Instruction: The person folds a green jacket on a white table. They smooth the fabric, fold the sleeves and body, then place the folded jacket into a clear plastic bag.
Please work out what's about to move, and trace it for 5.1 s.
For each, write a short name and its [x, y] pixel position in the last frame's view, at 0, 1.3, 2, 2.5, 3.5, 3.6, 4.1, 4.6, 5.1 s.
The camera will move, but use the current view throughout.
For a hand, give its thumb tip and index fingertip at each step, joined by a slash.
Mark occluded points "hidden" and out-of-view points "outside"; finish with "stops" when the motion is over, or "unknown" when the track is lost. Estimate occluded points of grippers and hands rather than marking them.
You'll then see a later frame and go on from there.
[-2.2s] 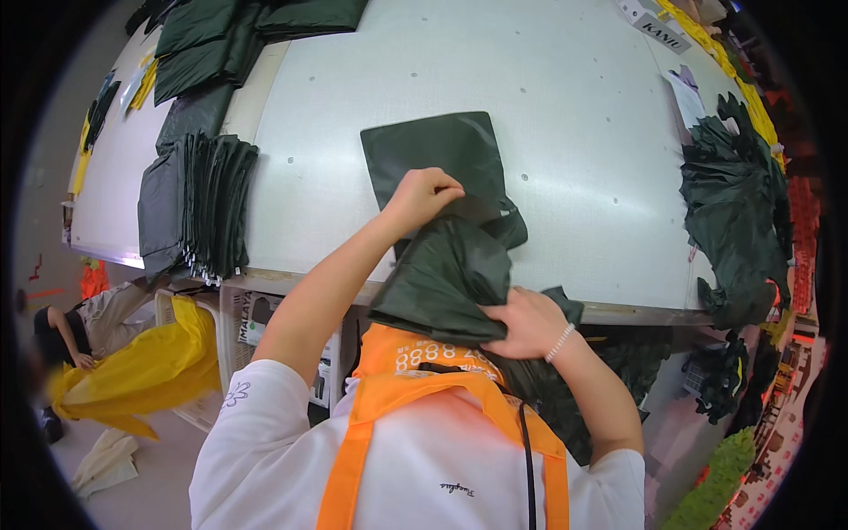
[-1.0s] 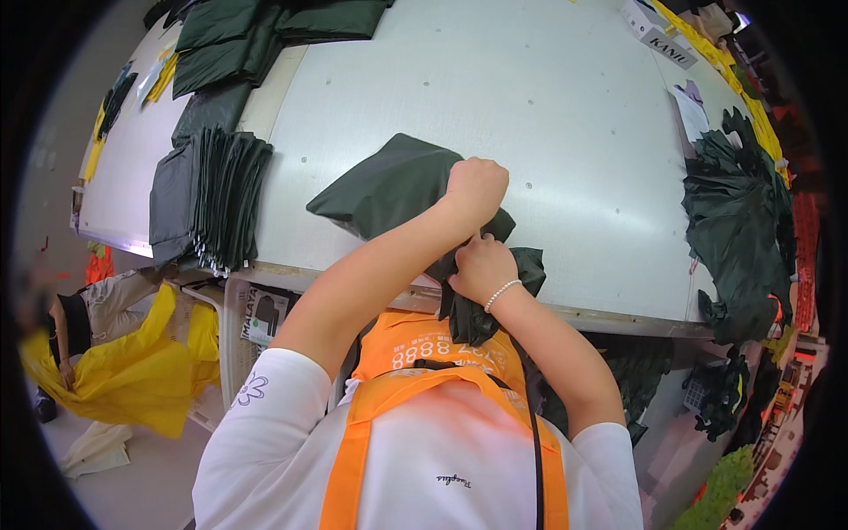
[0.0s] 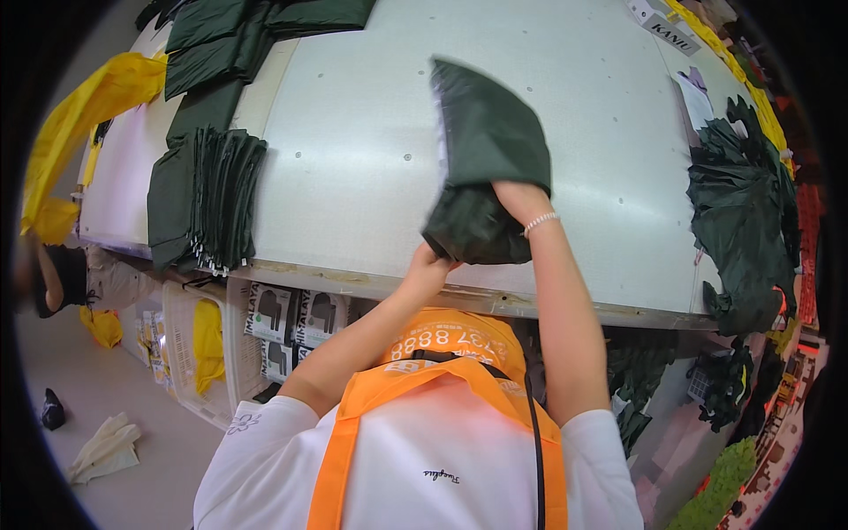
green zip pouch with printed front: [490, 132] [465, 140] [467, 143] [482, 144] [485, 172] [485, 176] [496, 173] [510, 188] [511, 197]
folded green jacket: [477, 225] [496, 194] [502, 178] [513, 173] [536, 228] [534, 225] hidden hidden hidden
left hand: [454, 256]/[458, 224] [460, 204]/[476, 168] [466, 229]/[523, 199] [485, 206]/[537, 183] [514, 256]/[543, 233] [516, 254]/[545, 230] [538, 240]/[570, 213] [561, 238]/[571, 236] [535, 281]/[544, 274]
right hand: [479, 160]/[493, 159] [481, 233]/[473, 230] [482, 226]/[472, 226] [501, 223]/[503, 236] [557, 273]/[555, 271] [537, 282]/[534, 272] [505, 285]/[506, 286] unknown

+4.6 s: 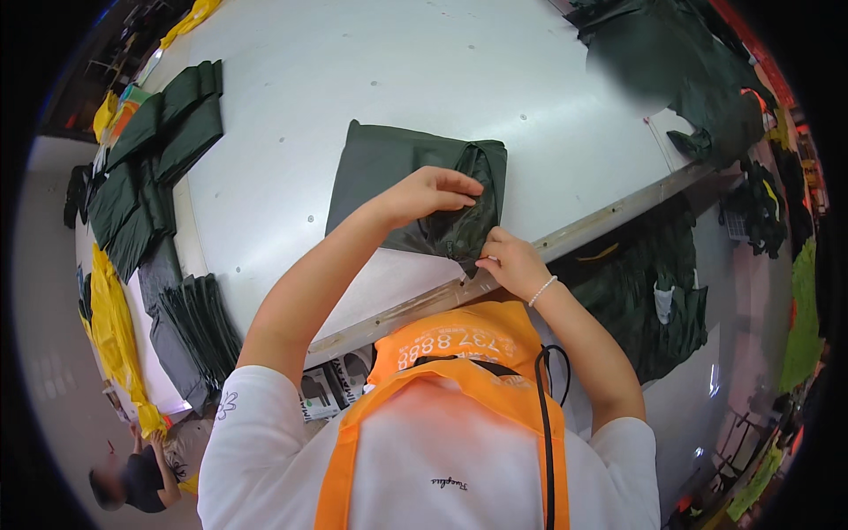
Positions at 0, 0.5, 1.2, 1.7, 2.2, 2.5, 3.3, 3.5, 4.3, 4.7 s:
green zip pouch with printed front: [404, 185] [416, 188] [440, 204] [440, 210] [437, 211] [423, 211] [417, 216] [419, 219] [423, 213] [423, 212]
left hand: [464, 204]/[477, 193] [478, 253]/[484, 240] [487, 261]/[510, 238] [507, 245]/[517, 203] [502, 206]/[503, 172] [475, 206]/[477, 187] [456, 182]/[447, 150] [452, 165]/[441, 149] [451, 146]/[444, 151] [474, 169]/[439, 160]

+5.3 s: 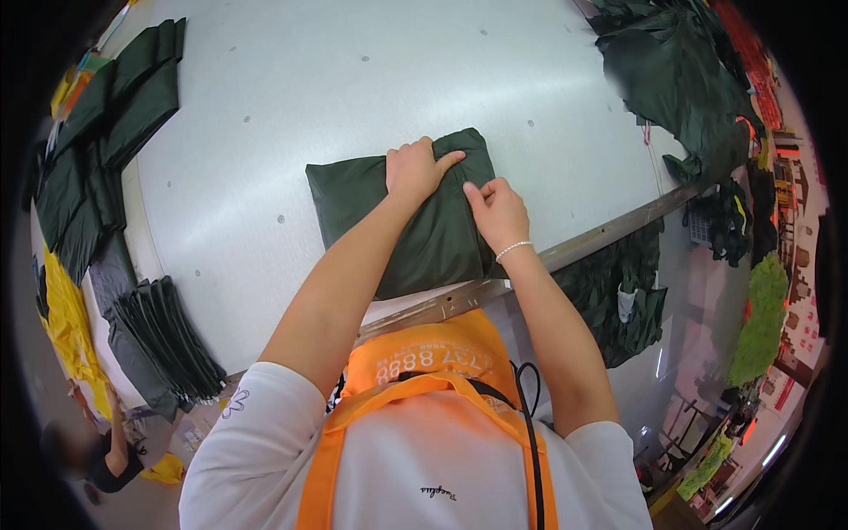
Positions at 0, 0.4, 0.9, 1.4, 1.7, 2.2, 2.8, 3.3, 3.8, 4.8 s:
green zip pouch with printed front: [408, 219] [413, 217] [414, 220] [407, 215] [404, 212] [411, 229] [424, 192] [366, 373] [314, 370] [314, 370]
left hand: [462, 156]/[426, 161] [461, 153]/[426, 162] [459, 152]/[424, 161] [461, 156]/[425, 161] [460, 157]/[424, 161] [518, 302]/[509, 277] [403, 294]/[352, 292] [377, 469]/[368, 468] [369, 437]/[363, 434] [500, 255]/[499, 228]
right hand: [471, 193]/[485, 196] [474, 191]/[475, 179] [481, 194]/[479, 196] [490, 238]/[488, 238] [493, 276]/[492, 276] [544, 247]/[518, 248] [501, 212]/[509, 208] [350, 412]/[359, 385] [402, 395]/[401, 378] [612, 297]/[626, 282]

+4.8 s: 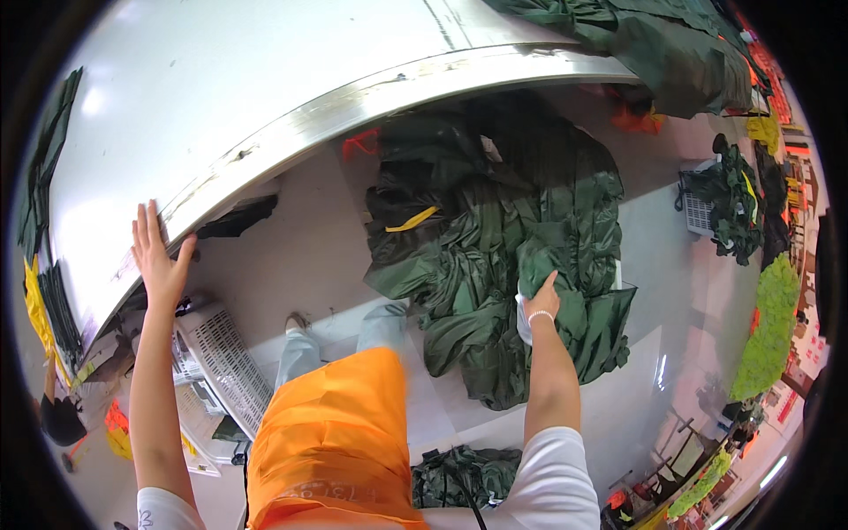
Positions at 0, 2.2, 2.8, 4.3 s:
green hooded jacket with mesh lining: [556, 298] [75, 433] hidden [124, 182]
left hand: [188, 237]/[151, 203] [51, 413]/[50, 396] unknown
right hand: [526, 302]/[555, 279] [101, 456]/[72, 431] unknown

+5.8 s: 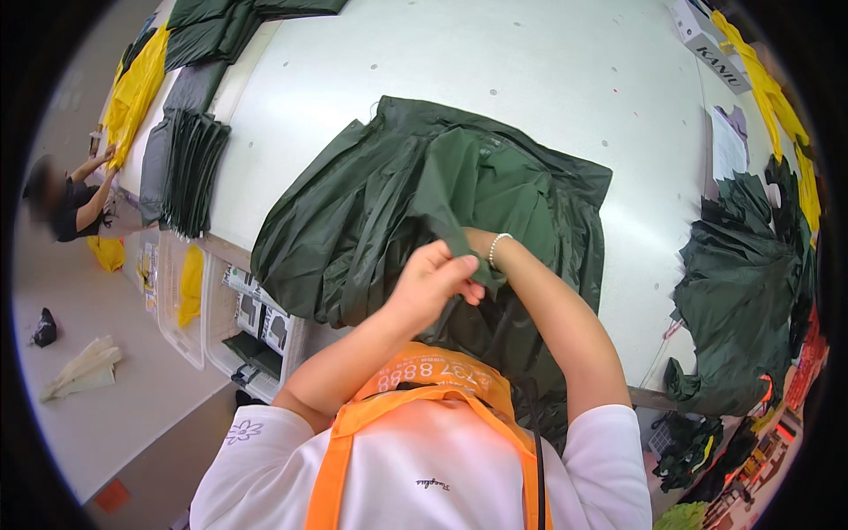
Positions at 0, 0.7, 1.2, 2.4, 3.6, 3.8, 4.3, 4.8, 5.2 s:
green hooded jacket with mesh lining: [444, 238] [431, 235] [448, 231] [447, 238] [450, 228] [446, 229] [443, 230] [437, 230] [429, 226]
left hand: [464, 259]/[473, 261] [449, 224]/[444, 184] [351, 172]/[361, 167] [455, 238]/[459, 219] [442, 246]/[447, 236] [419, 238]/[423, 228] [451, 291]/[470, 269] [358, 143]/[361, 149] [336, 122]/[344, 116]
right hand: [444, 259]/[445, 263] [548, 256]/[547, 241] [564, 254]/[573, 254] [567, 223]/[572, 235] [606, 203]/[605, 220] [604, 202]/[608, 219] [593, 211]/[605, 218] [428, 317]/[434, 272] [433, 317]/[438, 273]

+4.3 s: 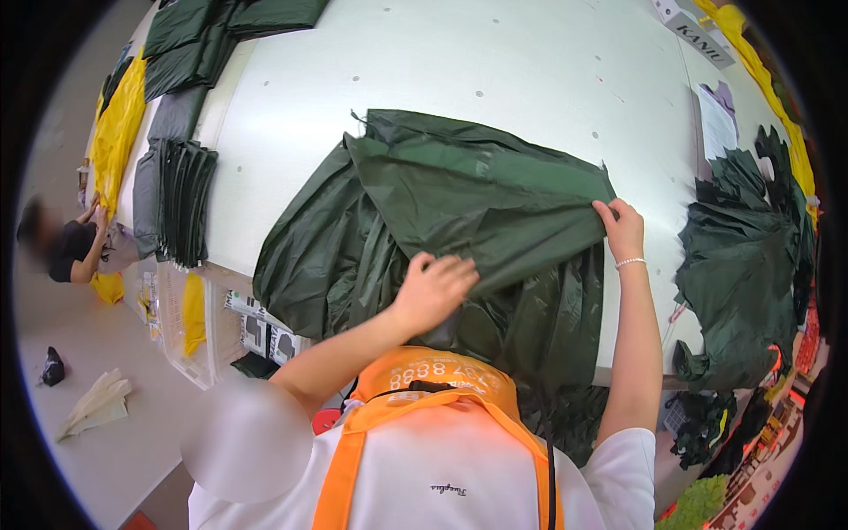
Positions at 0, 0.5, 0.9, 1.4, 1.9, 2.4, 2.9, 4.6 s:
green hooded jacket with mesh lining: [444, 238] [438, 238] [430, 235] [435, 240] [430, 238] [491, 244] [517, 255] [509, 237]
left hand: [457, 299]/[475, 275] [350, 157]/[353, 161] [326, 137]/[333, 130] [333, 168]/[341, 165] [391, 184]/[385, 179] [486, 168]/[491, 152] [507, 207]/[500, 183] [488, 208]/[483, 190]
right hand: [592, 206]/[605, 212] [436, 326]/[439, 280] [441, 325]/[442, 280] [448, 297]/[455, 263] [425, 208]/[428, 190] [575, 194]/[564, 182] [583, 159]/[576, 149] [791, 159]/[775, 125]

